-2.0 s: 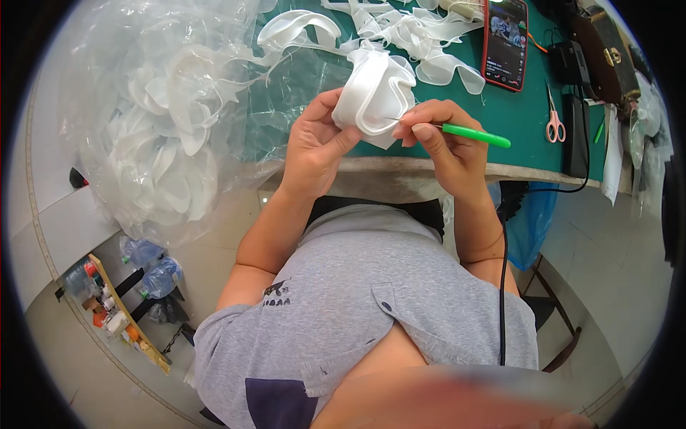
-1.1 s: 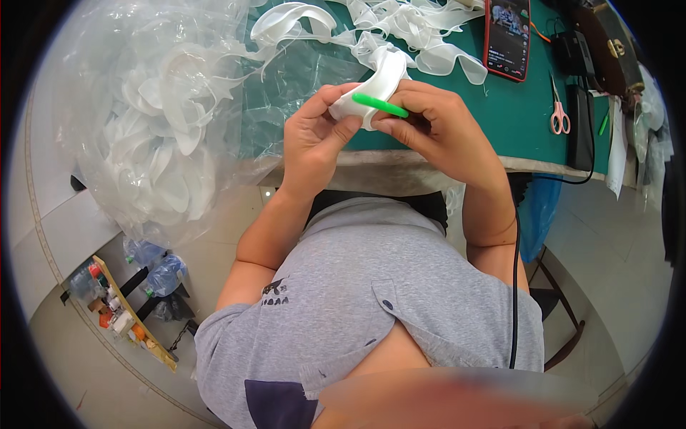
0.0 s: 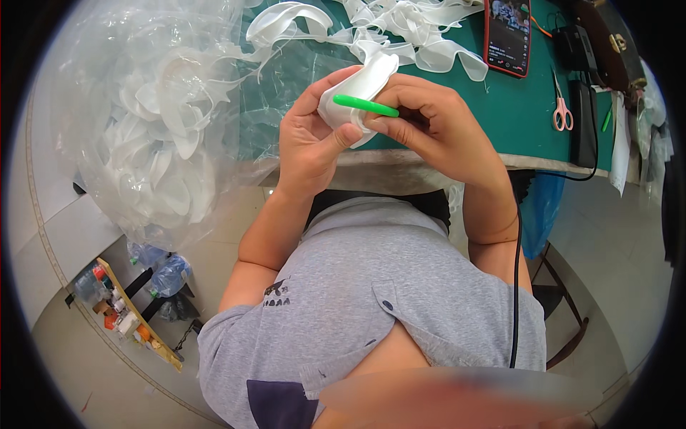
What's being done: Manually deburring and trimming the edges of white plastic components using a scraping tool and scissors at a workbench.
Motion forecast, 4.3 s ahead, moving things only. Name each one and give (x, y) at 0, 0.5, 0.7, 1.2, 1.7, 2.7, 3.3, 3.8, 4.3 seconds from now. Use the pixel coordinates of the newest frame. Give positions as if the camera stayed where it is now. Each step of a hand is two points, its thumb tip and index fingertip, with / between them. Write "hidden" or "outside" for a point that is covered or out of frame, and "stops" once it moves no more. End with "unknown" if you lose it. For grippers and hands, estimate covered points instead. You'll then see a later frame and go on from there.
green-handled scraping tool: (370, 106) (367, 113) (374, 106) (440, 72) (480, 44) (431, 166) (466, 168) (506, 84) (501, 123)
white molded goggle-shaped component: (358, 94) (359, 94) (359, 94) (353, 100) (345, 92) (360, 120) (361, 117) (394, 119) (375, 101)
left hand: (364, 129)/(350, 69) (364, 130)/(352, 69) (358, 128)/(347, 68) (338, 125)/(328, 70) (309, 115)/(300, 70) (338, 138)/(349, 106) (339, 139)/(337, 116) (314, 109)/(385, 131) (337, 62)/(368, 61)
right hand: (379, 124)/(377, 117) (379, 129)/(374, 119) (385, 125)/(381, 115) (434, 94)/(432, 90) (448, 59)/(457, 56) (374, 156)/(375, 146) (422, 120)/(421, 109) (497, 76)/(465, 62) (454, 75)/(451, 57)

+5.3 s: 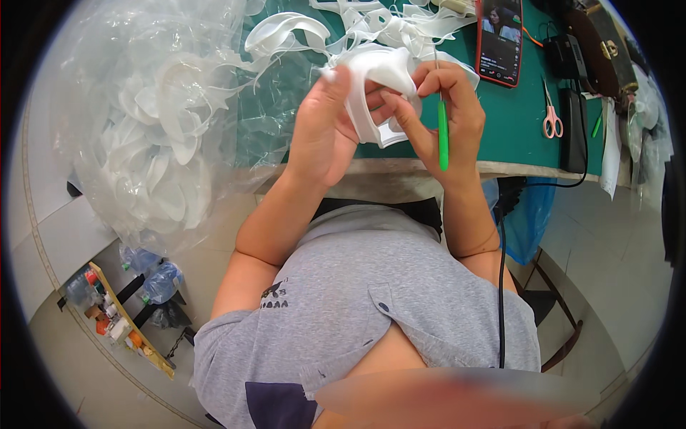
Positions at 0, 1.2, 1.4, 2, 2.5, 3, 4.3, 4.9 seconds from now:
green-handled scraping tool: (443, 127) (472, 199) (453, 135) (475, 144) (460, 145) (441, 135) (399, 169) (471, 146)
white molded goggle-shaped component: (377, 91) (385, 98) (377, 96) (385, 98) (377, 92) (376, 97) (342, 74) (336, 82)
left hand: (339, 66)/(370, 57) (358, 72)/(392, 75) (383, 87)/(387, 75) (379, 96)/(370, 86) (379, 85)/(383, 79) (387, 100)/(378, 89) (299, 43)/(328, 46) (294, 43)/(320, 44)
right hand: (393, 101)/(421, 85) (417, 154)/(452, 163) (416, 96)/(444, 108) (428, 93)/(455, 115) (424, 94)/(451, 112) (405, 87)/(432, 100) (374, 148)/(393, 143) (431, 98)/(455, 112)

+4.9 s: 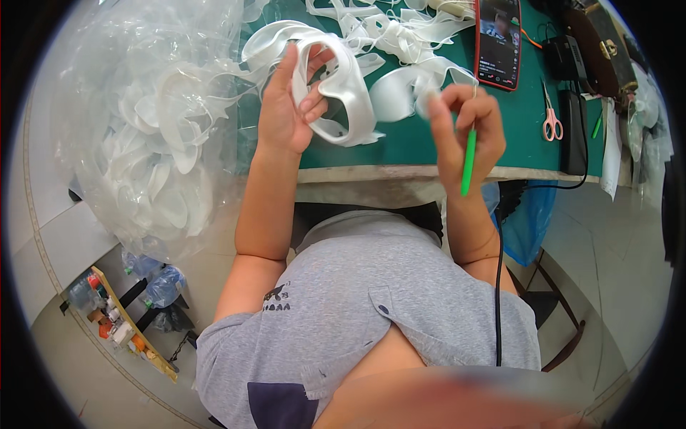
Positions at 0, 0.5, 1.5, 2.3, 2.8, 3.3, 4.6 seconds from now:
green-handled scraping tool: (469, 153) (469, 124) (450, 67) (445, 131) (486, 93) (431, 158) (495, 124)
white molded goggle-shaped component: (334, 90) (341, 100) (357, 133) (364, 131) (389, 88) (373, 101) (412, 76)
left hand: (291, 51)/(318, 52) (328, 84)/(330, 63) (328, 128)/(369, 97) (340, 96)/(344, 99) (335, 99)/(337, 85) (355, 95)/(357, 99) (401, 123)/(390, 84)
right hand: (429, 105)/(454, 119) (414, 92)/(402, 59) (399, 62)/(396, 58) (384, 114)/(418, 109) (454, 57)/(468, 67) (391, 115)/(421, 119) (475, 69)/(472, 83)

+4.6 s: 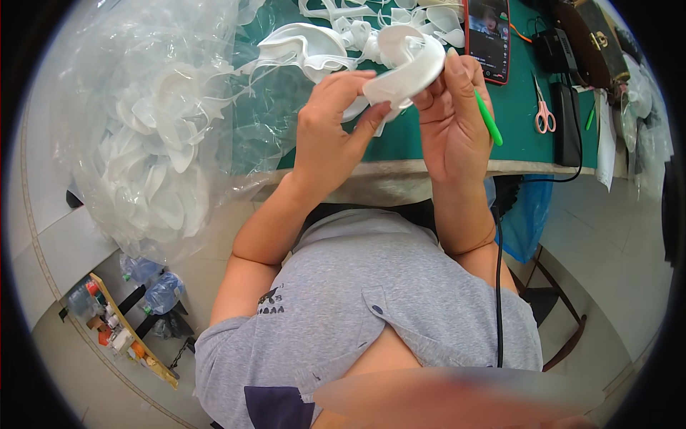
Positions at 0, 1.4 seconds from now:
green-handled scraping tool: (486, 114) (444, 110)
white molded goggle-shaped component: (403, 71) (378, 96)
left hand: (394, 117)/(382, 80) (369, 88)/(366, 90)
right hand: (463, 61)/(461, 75) (388, 74)/(421, 80)

